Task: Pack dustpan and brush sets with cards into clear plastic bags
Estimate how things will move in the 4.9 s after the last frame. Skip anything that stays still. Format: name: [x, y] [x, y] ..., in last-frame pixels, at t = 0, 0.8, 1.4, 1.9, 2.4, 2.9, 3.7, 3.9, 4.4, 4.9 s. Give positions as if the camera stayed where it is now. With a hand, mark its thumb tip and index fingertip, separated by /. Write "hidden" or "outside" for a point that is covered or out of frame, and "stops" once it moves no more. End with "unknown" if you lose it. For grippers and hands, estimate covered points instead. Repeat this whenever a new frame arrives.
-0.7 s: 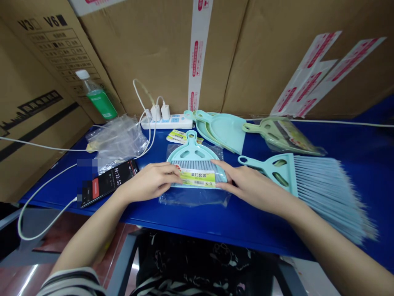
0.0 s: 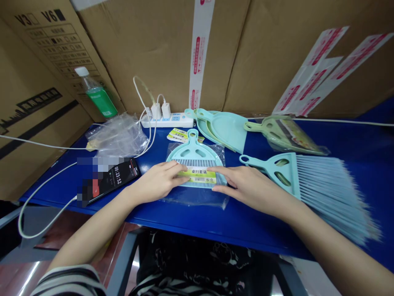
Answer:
bagged light blue dustpan and brush set with card: [195, 165] [196, 166] [198, 174] [199, 175] [199, 174] [198, 173] stops
left hand: [179, 179]/[187, 179] [172, 178]/[179, 183] [169, 192]/[171, 201] [168, 196]/[168, 203] [163, 213]/[174, 208] [172, 191]/[173, 195] [178, 181]/[176, 186] [178, 180]/[176, 185] [170, 175]/[180, 177] [172, 178]/[193, 182]
right hand: [214, 185]/[206, 171] [222, 187]/[219, 194] [230, 200]/[231, 207] [225, 196]/[232, 207] [235, 215]/[217, 199] [219, 203]/[222, 208] [222, 185]/[210, 178] [223, 184]/[210, 178] [228, 187]/[212, 183] [231, 185]/[211, 180]

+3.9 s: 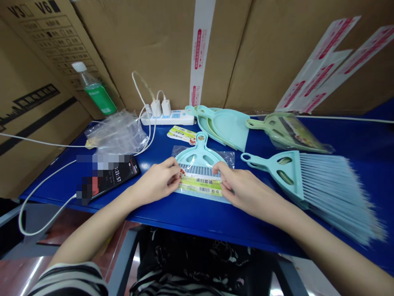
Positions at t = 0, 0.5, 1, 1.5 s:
left hand: [178, 179]/[176, 183] [170, 173]/[180, 175] [172, 176]/[193, 180] [177, 177]/[193, 178]
right hand: [223, 183]/[211, 176] [229, 185]/[213, 181] [232, 184]/[212, 178] [209, 190]/[197, 184]

